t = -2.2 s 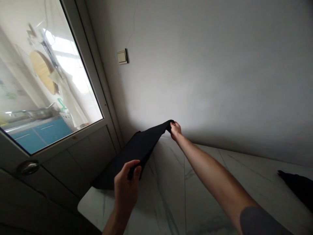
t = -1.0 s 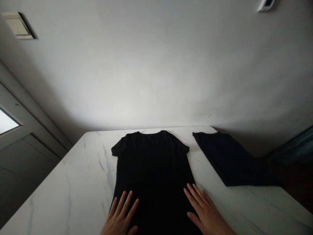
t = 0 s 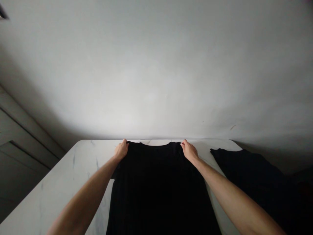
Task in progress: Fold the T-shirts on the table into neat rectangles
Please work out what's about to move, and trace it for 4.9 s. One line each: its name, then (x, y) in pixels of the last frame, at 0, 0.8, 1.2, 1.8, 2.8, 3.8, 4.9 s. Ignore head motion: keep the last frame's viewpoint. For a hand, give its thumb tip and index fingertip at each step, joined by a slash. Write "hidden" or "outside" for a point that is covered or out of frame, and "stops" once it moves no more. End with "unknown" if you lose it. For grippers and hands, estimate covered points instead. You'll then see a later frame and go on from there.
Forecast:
black short-sleeved T-shirt: (159, 191) (160, 193) (164, 209) (162, 208) (163, 209) (161, 207) (164, 211)
left hand: (128, 143)/(127, 142) (110, 188)/(110, 188) outside outside outside outside outside
right hand: (182, 143)/(181, 144) (203, 198)/(200, 192) outside outside outside outside outside

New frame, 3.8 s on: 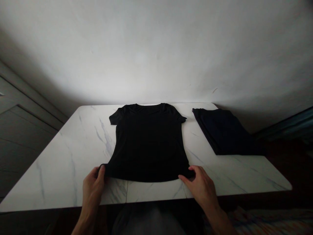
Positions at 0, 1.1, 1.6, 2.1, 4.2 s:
black short-sleeved T-shirt: (149, 140) (150, 137) (154, 150) (153, 151) (149, 140)
left hand: (106, 165)/(107, 170) (99, 162)/(99, 157) (105, 193)/(108, 188) (110, 185)/(116, 179) (137, 160)/(137, 148)
right hand: (183, 172)/(189, 169) (202, 162)/(201, 161) (209, 185)/(204, 180) (192, 166)/(189, 161) (115, 111)/(112, 109)

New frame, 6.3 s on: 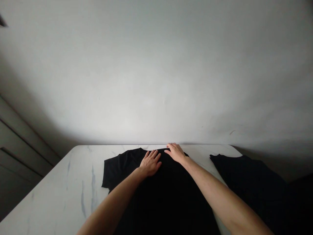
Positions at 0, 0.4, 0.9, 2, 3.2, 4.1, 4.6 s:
black short-sleeved T-shirt: (160, 201) (157, 202) (157, 200) (159, 209) (160, 207) (161, 210) (161, 227)
left hand: (160, 161)/(160, 154) (171, 160)/(171, 154) (176, 162)/(172, 153) (183, 160)/(183, 153) (202, 169)/(204, 165) (194, 166)/(201, 164) (179, 198)/(186, 184)
right hand: (166, 149)/(167, 148) (187, 150)/(188, 155) (185, 150)/(185, 150) (208, 175)/(207, 172) (212, 169)/(210, 165) (213, 172)/(207, 169) (205, 178)/(203, 166)

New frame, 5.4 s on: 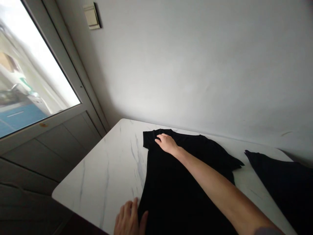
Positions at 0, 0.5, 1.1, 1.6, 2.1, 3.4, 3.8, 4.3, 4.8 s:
black short-sleeved T-shirt: (188, 189) (187, 187) (184, 181) (179, 170) stops
right hand: (155, 141)/(156, 139) (146, 135)/(145, 134) (172, 129)/(173, 132) (168, 130)/(169, 132) (170, 126)/(170, 127) stops

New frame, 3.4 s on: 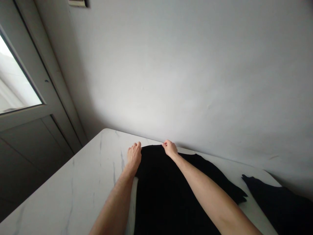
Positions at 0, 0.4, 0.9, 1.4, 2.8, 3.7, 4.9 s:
black short-sleeved T-shirt: (180, 208) (179, 208) (178, 209) (180, 209) (186, 220) (183, 207) (181, 204)
left hand: (139, 148)/(140, 147) (139, 150)/(136, 152) (136, 148)/(135, 148) (162, 159)/(162, 150) (177, 163)/(174, 154) (216, 166)/(216, 164) (215, 163)/(213, 163)
right hand: (163, 144)/(163, 146) (163, 144)/(163, 146) (163, 145)/(164, 146) (163, 144)/(164, 144) (230, 191)/(233, 182) (256, 186)/(243, 181) (247, 184)/(236, 180)

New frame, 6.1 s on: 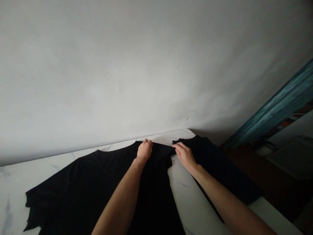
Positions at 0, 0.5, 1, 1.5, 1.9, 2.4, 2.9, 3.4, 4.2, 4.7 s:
left hand: (152, 143)/(151, 145) (157, 147)/(152, 144) (163, 150)/(161, 145) (166, 153)/(161, 143) (165, 153)/(161, 143) (165, 153)/(161, 143) (168, 155)/(161, 143) stops
right hand: (177, 148)/(171, 146) (174, 145)/(171, 144) (173, 147)/(172, 144) (168, 166)/(168, 165) (169, 165)/(171, 163) (168, 165)/(169, 163) (174, 161)/(173, 158) (170, 152)/(171, 156) (171, 163)/(174, 169) (178, 169)/(173, 167)

